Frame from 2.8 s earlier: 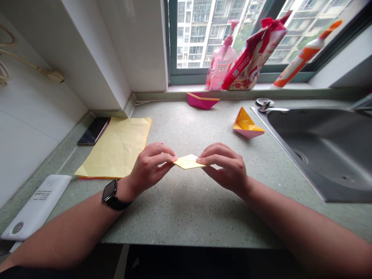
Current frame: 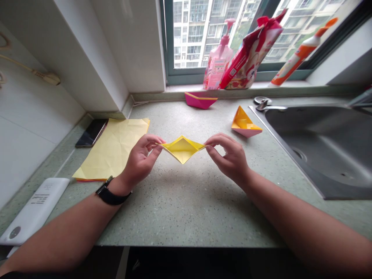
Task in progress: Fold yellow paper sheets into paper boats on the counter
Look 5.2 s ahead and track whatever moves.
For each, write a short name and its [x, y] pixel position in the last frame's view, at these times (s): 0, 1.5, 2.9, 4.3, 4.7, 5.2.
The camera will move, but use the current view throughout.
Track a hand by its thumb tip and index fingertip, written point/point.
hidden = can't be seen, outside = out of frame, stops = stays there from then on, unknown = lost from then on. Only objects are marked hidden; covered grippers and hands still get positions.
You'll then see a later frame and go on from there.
yellow paper boat: [183, 150] [181, 157] [188, 166] [186, 160] [189, 159] [189, 153]
left hand: [164, 147]/[162, 146] [171, 161]/[175, 160] [178, 169]/[180, 170] [178, 167]/[177, 158] [172, 159]/[171, 160] [167, 154]/[168, 143]
right hand: [207, 146]/[205, 149] [200, 161]/[198, 157] [192, 166]/[187, 164] [198, 159]/[193, 159] [199, 157]/[194, 156] [204, 152]/[201, 151]

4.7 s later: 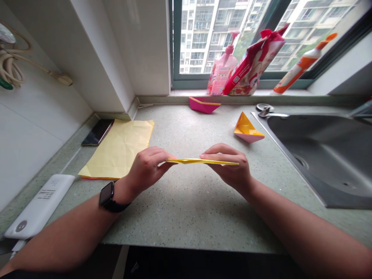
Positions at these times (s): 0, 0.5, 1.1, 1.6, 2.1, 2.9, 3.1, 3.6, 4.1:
yellow paper boat: [193, 161] [193, 155] [188, 151] [191, 161] [189, 163] [192, 166] [190, 167] [189, 169] [191, 165]
left hand: [176, 161]/[175, 162] [172, 155]/[173, 145] [175, 154]/[169, 155] [176, 160]/[177, 161] [182, 160]/[177, 160] [189, 175]/[188, 157] [187, 167]/[189, 157] [187, 164]/[190, 159] [188, 165]/[189, 155]
right hand: [203, 160]/[199, 159] [207, 155]/[205, 154] [218, 140]/[216, 131] [200, 158]/[201, 161] [200, 161]/[200, 164] [190, 175]/[189, 157] [194, 169]/[186, 158] [190, 169]/[191, 161] [190, 167]/[195, 166]

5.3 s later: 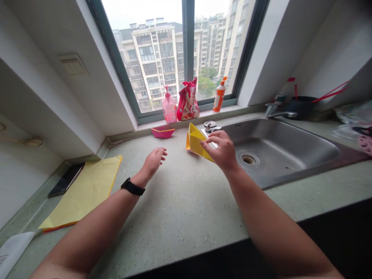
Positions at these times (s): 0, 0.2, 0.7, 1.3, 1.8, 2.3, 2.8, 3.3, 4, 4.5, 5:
yellow paper boat: [198, 143] [207, 140] [198, 136] [197, 138] [194, 139] [196, 140] [203, 139] stops
orange and pale pink paper boat: [188, 144] [188, 144] [192, 147] [192, 148] [193, 151] [195, 149] stops
left hand: [163, 148]/[167, 152] [177, 148]/[177, 147] [191, 152]/[194, 152] [188, 152]/[193, 150] [189, 152]/[193, 150] [188, 154]/[192, 149] [191, 151]/[191, 149] stops
right hand: [202, 142]/[203, 145] [210, 138]/[211, 141] [198, 134]/[202, 136] [197, 137]/[200, 139] [196, 138]/[199, 140] [197, 139]/[200, 140] [201, 138]/[205, 140] unknown

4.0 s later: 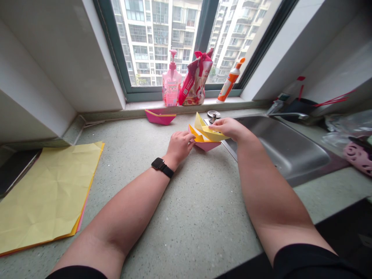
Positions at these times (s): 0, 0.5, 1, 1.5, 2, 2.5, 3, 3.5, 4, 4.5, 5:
yellow paper boat: [208, 131] [207, 132] [207, 132] [206, 133] [207, 133] [208, 132] [207, 133] [207, 132] [204, 135] [200, 137] [204, 140]
right hand: [204, 130]/[210, 132] [203, 130]/[211, 132] [203, 130]/[210, 132] [203, 130]/[210, 133] [203, 134]/[208, 136] [203, 133]/[211, 135] [203, 136]/[211, 138] [204, 134]/[212, 137] [203, 136]/[209, 139] [201, 142]/[206, 144] [199, 138]/[205, 139]

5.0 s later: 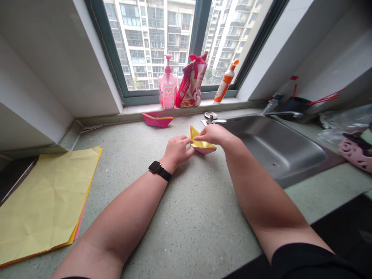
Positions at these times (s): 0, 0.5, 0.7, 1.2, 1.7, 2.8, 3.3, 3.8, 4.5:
orange and pale pink paper boat: [204, 150] [197, 150] [198, 150] [197, 150] [197, 148] [198, 146] [199, 147] stops
pale yellow paper sheet: [50, 200] [50, 200] [50, 200] [50, 200] [50, 200] [50, 200] [50, 200] [50, 200] [37, 197]
left hand: [192, 147]/[193, 146] [188, 146]/[188, 146] [188, 146]/[190, 146] [184, 144]/[189, 141] [186, 149]/[189, 144] [189, 147]/[192, 138] [184, 136]/[181, 146] [130, 137]/[116, 156] [96, 175]/[87, 178]
right hand: [196, 140]/[202, 141] [201, 144]/[202, 142] [201, 145]/[202, 142] [209, 122]/[211, 124] [198, 154]/[197, 145] [198, 147]/[203, 137] [203, 143]/[199, 142] [177, 165]/[183, 171] [151, 170]/[160, 171]

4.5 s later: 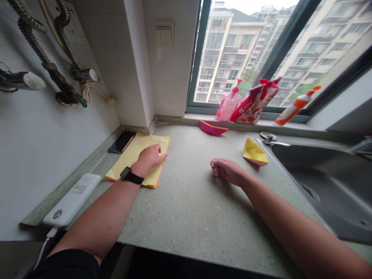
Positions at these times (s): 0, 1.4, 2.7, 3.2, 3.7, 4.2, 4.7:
pale yellow paper sheet: [137, 155] [195, 175] [201, 176] [202, 173] [204, 161] [204, 163] [199, 166]
left hand: [165, 155]/[160, 155] [193, 175]/[197, 164] [183, 213]/[193, 182] [187, 189]/[190, 186] [187, 176]/[191, 157] [184, 168]/[180, 150] [182, 171]/[183, 165]
right hand: [211, 163]/[215, 168] [216, 168]/[216, 157] [204, 181]/[204, 165] [227, 175]/[215, 168] [220, 171]/[217, 174] [219, 173]/[219, 159] [211, 188]/[203, 183]

